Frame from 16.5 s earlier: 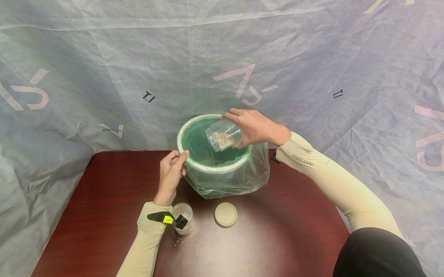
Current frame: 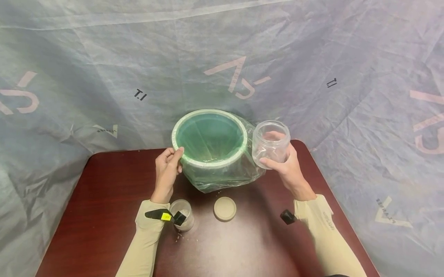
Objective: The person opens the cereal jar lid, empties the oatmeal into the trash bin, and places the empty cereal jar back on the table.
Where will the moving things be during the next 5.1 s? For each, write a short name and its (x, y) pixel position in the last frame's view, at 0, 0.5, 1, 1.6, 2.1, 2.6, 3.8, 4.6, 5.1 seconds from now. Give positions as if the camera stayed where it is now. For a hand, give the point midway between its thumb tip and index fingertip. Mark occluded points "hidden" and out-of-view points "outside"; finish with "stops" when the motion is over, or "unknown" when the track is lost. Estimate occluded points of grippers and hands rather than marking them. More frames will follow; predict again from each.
wide clear cereal jar: (271, 144) (274, 163) (281, 178) (273, 190) (266, 196) (265, 198) (261, 202) stops
right hand: (265, 147) (268, 165) (275, 179) (268, 189) (262, 194) (261, 197) (257, 201) (266, 202) (269, 201)

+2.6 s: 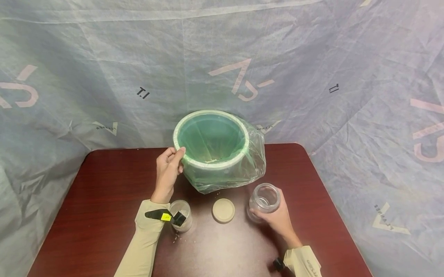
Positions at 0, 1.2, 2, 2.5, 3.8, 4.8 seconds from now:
right hand: (260, 199) (256, 203) (265, 205) (268, 204) (198, 209) (182, 221)

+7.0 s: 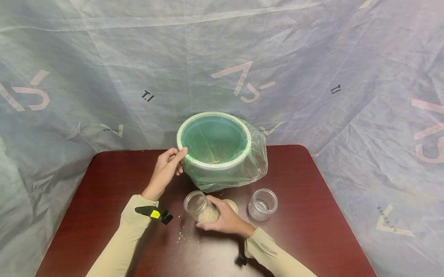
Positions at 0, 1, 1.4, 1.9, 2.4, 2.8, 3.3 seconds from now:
slim clear oatmeal jar with clear lid: (201, 208) (206, 206) (201, 211) (194, 214) stops
left hand: (183, 155) (188, 191) (198, 206) (192, 207) (190, 208) stops
right hand: (197, 215) (203, 213) (200, 220) (193, 224) stops

